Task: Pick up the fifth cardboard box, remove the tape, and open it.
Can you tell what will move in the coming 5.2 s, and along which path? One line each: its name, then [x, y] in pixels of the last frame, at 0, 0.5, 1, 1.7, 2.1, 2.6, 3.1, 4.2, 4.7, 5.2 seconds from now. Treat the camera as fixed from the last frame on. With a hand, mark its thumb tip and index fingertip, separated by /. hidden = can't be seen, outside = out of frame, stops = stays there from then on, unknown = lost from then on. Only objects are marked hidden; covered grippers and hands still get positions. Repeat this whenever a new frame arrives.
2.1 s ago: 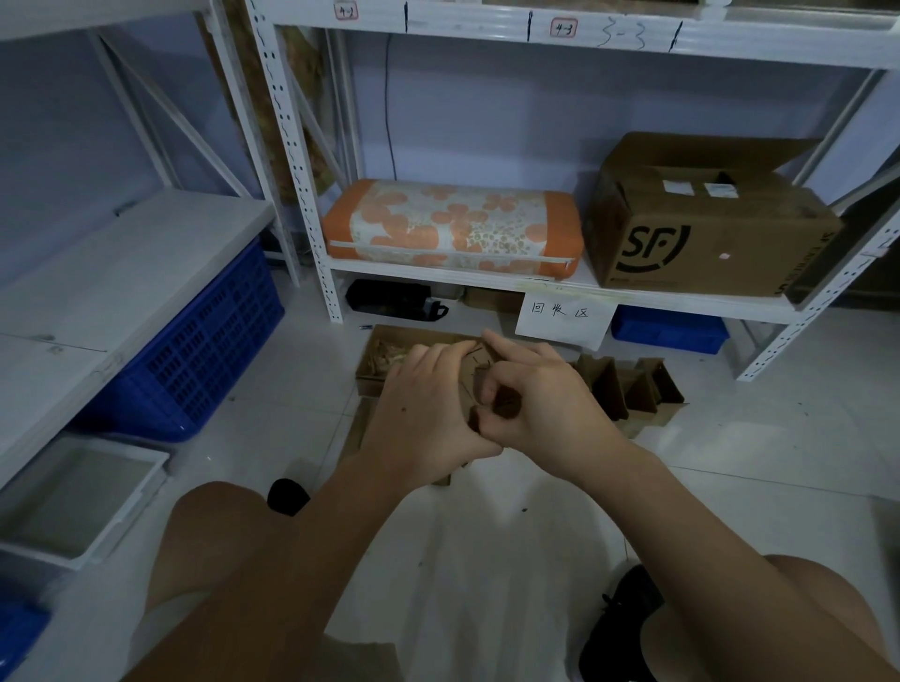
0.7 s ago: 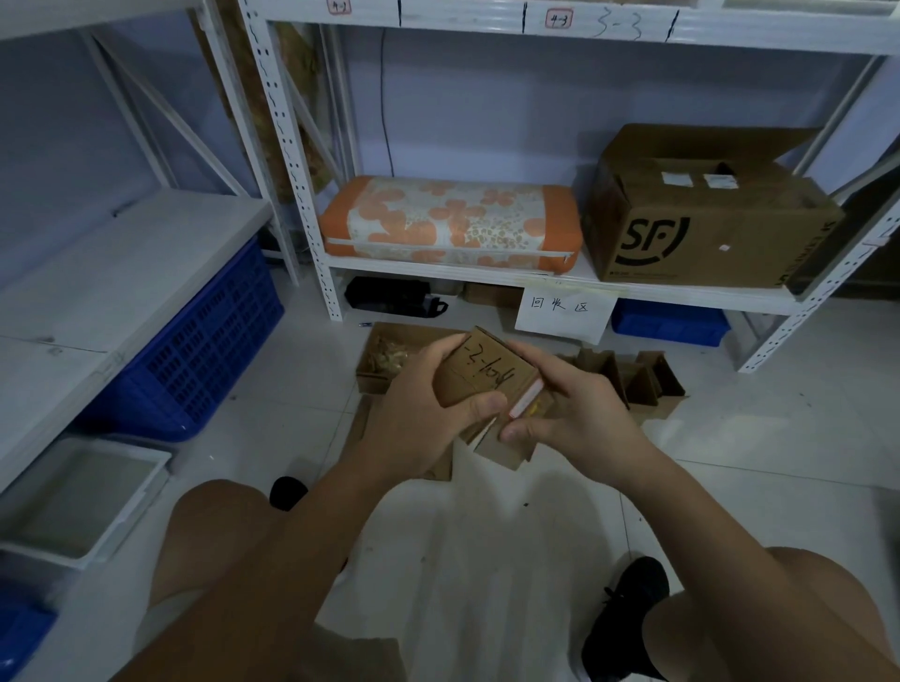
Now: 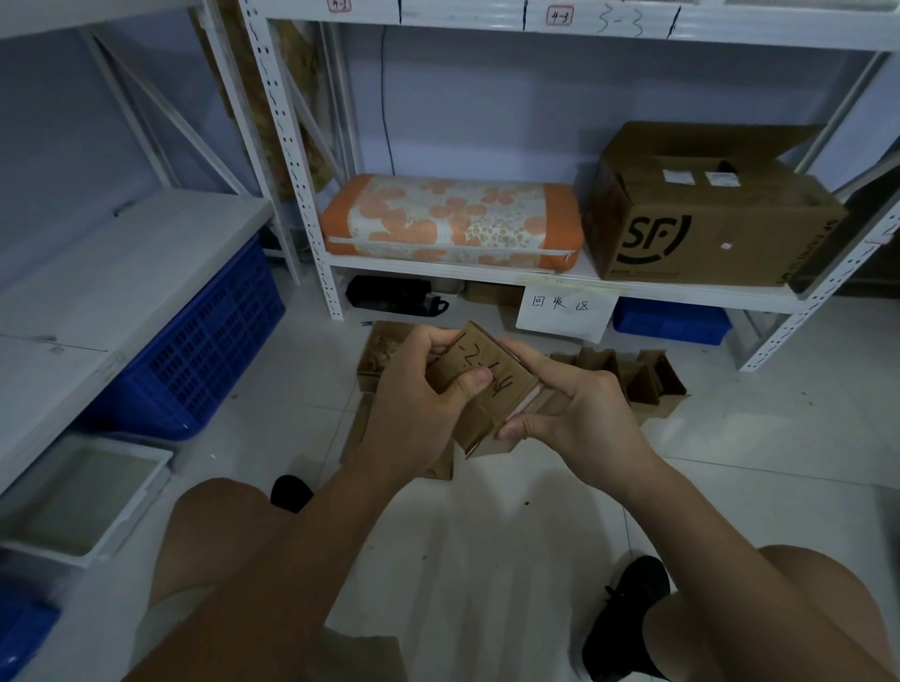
small cardboard box with labels: [488, 387] [489, 400] [496, 411] [503, 430] [500, 434] [500, 434] [501, 434] [478, 396] [459, 400] [464, 396]
left hand: [481, 370]/[466, 343] [501, 416]/[464, 356] [468, 410]/[463, 363] [466, 418]/[463, 422] [460, 420]/[457, 424] [460, 416]/[460, 418] [476, 417]/[473, 416] [513, 438]/[466, 352] [494, 440]/[460, 372] [500, 425]/[471, 369]
right hand: [501, 436]/[505, 339] [505, 446]/[502, 352] [521, 448]/[509, 361] [516, 462]/[503, 374] [513, 462]/[500, 376] [517, 464]/[503, 378] [512, 465]/[503, 372] [496, 444]/[488, 355] [459, 405]/[463, 406] [474, 392]/[473, 399]

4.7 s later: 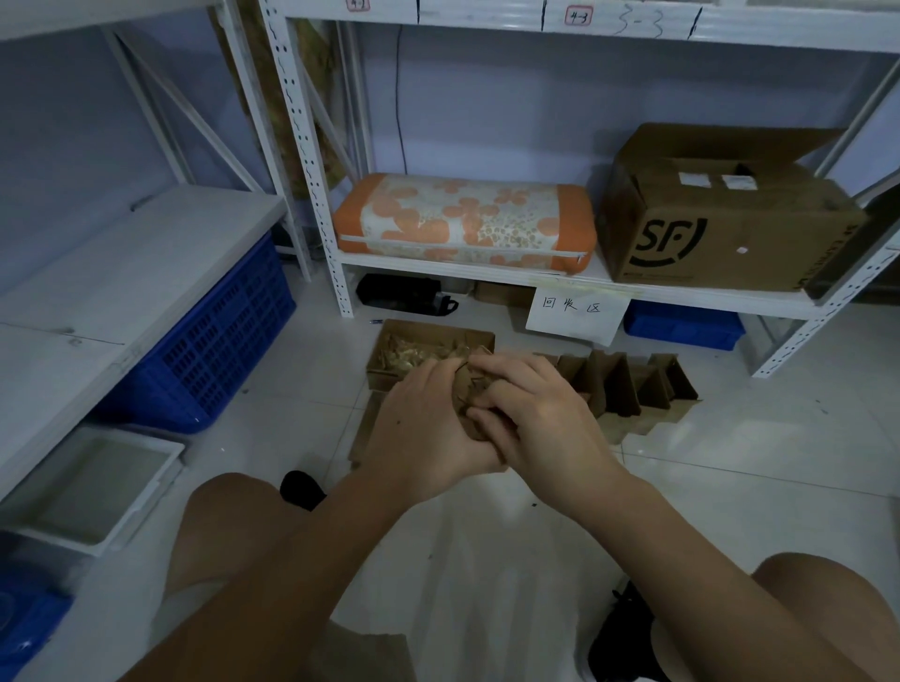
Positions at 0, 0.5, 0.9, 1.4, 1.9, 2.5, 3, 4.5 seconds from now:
small cardboard box with labels: [475, 401] [481, 397] [483, 400] [484, 427] [487, 435] [487, 439] [487, 442] [481, 448]
strip of packing tape: hidden hidden [483, 357] [487, 391] [502, 396] [511, 396] [503, 402] [488, 424]
left hand: [510, 442]/[476, 373] [517, 427]/[487, 369] [524, 435]/[491, 381] [533, 470]/[487, 386] [529, 465]/[487, 382] [522, 466]/[488, 387] [528, 485]/[485, 381] [504, 473]/[483, 398]
right hand: [476, 405]/[479, 406] [491, 393]/[489, 400] [499, 377]/[492, 375] [502, 382]/[498, 391] [522, 382]/[518, 388] [538, 378]/[533, 383] [521, 370]/[515, 380] [497, 427]/[483, 426]

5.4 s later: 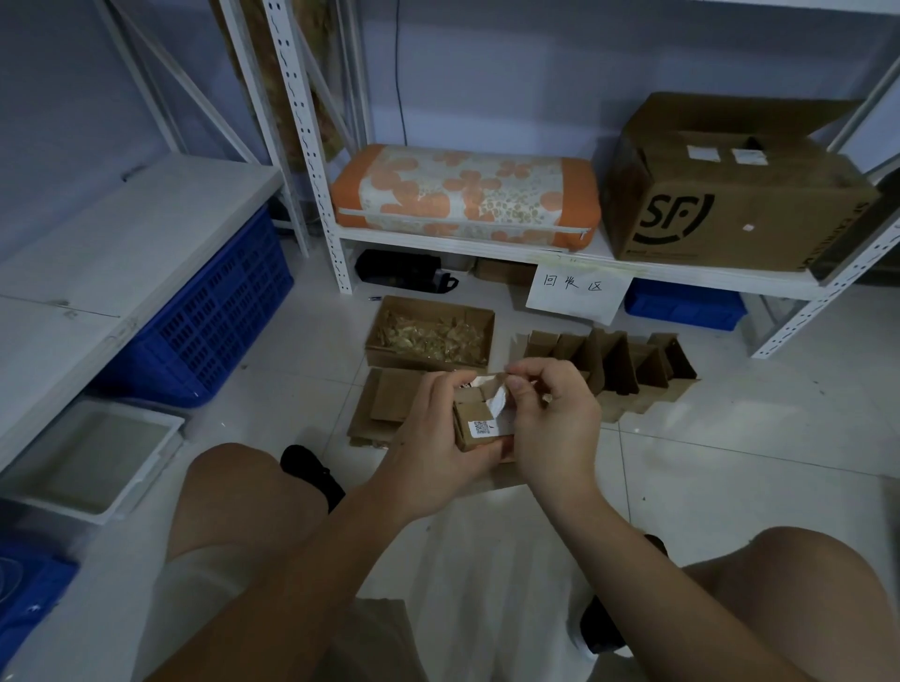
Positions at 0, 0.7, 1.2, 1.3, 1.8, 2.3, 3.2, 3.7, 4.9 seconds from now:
small cardboard box with labels: [481, 420] [483, 412] [486, 422] [486, 422] [491, 420] [493, 406] [489, 423] [489, 429] [492, 430]
strip of packing tape: [499, 394] [481, 398] [499, 397] [503, 396] [521, 395] [503, 399] [497, 412] [516, 419] [533, 417]
left hand: [512, 444]/[480, 372] [509, 443]/[471, 367] [497, 442]/[474, 373] [504, 448]/[473, 393] [535, 449]/[483, 388] [514, 436]/[469, 381] [508, 443]/[479, 379] [504, 449]/[482, 386] [509, 462]/[477, 383]
right hand: [517, 381]/[509, 374] [477, 402]/[483, 387] [482, 410]/[488, 417] [490, 416]/[493, 424] [524, 392]/[531, 393] [487, 417]/[496, 389] [488, 413]/[490, 409] [502, 419]/[511, 427] [524, 419]/[536, 411]

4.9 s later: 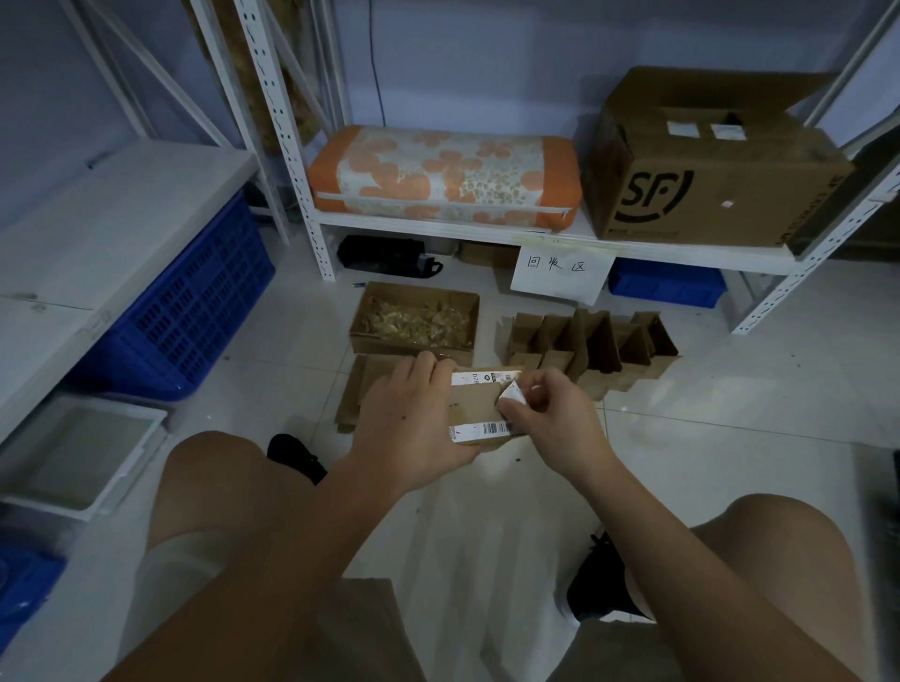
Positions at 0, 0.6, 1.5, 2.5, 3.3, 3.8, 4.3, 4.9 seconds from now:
small cardboard box with labels: [471, 409] [473, 415] [462, 408] [462, 412] [459, 417] [459, 444] [454, 448] [444, 416]
strip of packing tape: [512, 395] [545, 394] [493, 399] [496, 388] [500, 412] [514, 426] [502, 414] [481, 414]
left hand: [489, 440]/[455, 363] [481, 454]/[459, 371] [492, 434]/[450, 368] [503, 441]/[454, 371] [488, 463]/[467, 375] [485, 481]/[484, 381] [485, 471]/[474, 394] [478, 456]/[451, 372]
right hand: [503, 397]/[515, 389] [533, 396]/[535, 409] [483, 401]/[490, 377] [495, 392]/[483, 386] [488, 404]/[495, 395] [501, 420]/[504, 405] [494, 404]/[491, 390] [469, 409]/[476, 398]

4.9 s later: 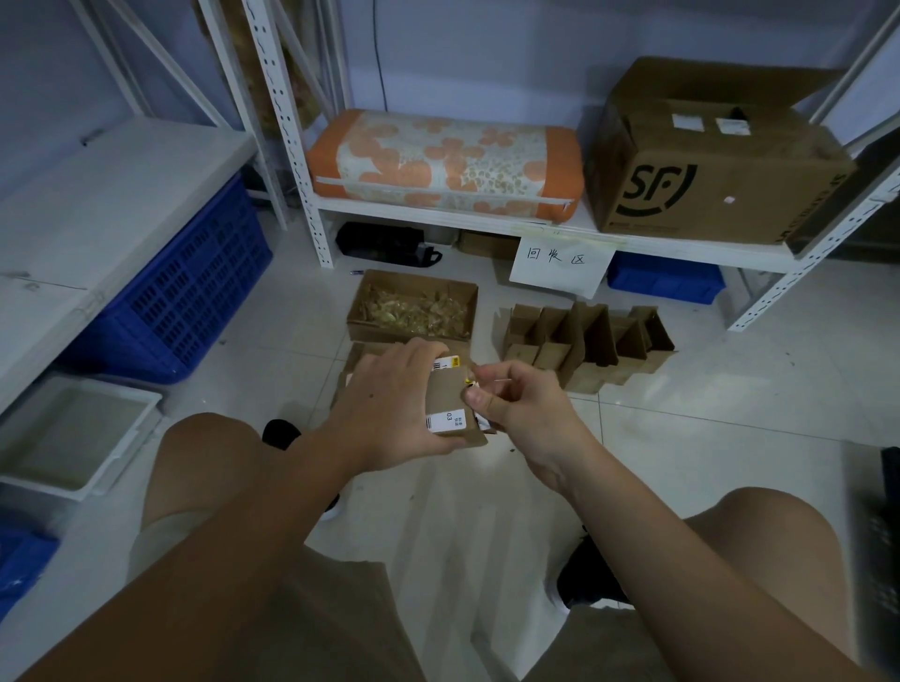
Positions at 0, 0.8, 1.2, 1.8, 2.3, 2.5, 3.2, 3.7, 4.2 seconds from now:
small cardboard box with labels: [442, 402] [451, 402] [455, 396] [456, 393] [457, 400] [458, 395] [450, 366] [450, 378] [439, 369]
strip of packing tape: [478, 401] [496, 388] [496, 359] [500, 328] [501, 351] [496, 344] [483, 337] [487, 363] [500, 359]
left hand: [474, 443]/[449, 359] [485, 438]/[462, 348] [493, 414]/[463, 340] [497, 396]/[466, 328] [497, 408]/[469, 342] [498, 401]/[464, 336] [487, 383]/[448, 324] [485, 411]/[457, 339] [470, 395]/[438, 327]
right hand: [466, 396]/[474, 385] [483, 378]/[493, 376] [495, 353]/[496, 357] [506, 334]/[506, 336] [511, 364]/[511, 362] [503, 360]/[508, 363] [487, 343]/[488, 343] [491, 370]/[482, 357] [497, 355]/[512, 349]

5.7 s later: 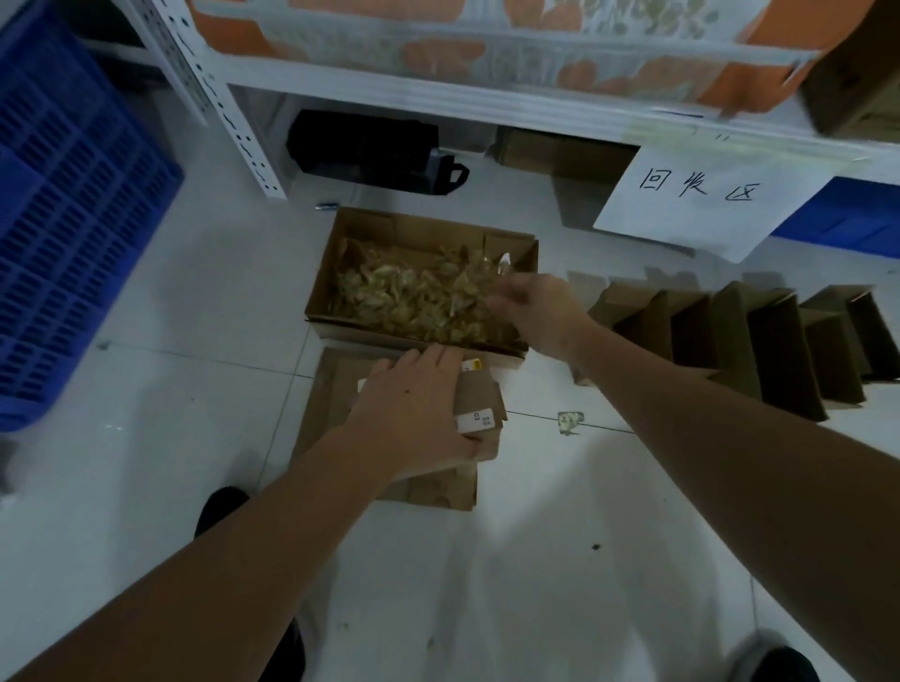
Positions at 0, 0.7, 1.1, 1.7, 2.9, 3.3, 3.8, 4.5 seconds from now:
small cardboard box with labels: [457, 409] outside hidden hidden hidden hidden hidden hidden
left hand: [491, 433]/[469, 350] outside/[851, 632] unknown
right hand: [490, 298]/[488, 288] outside unknown

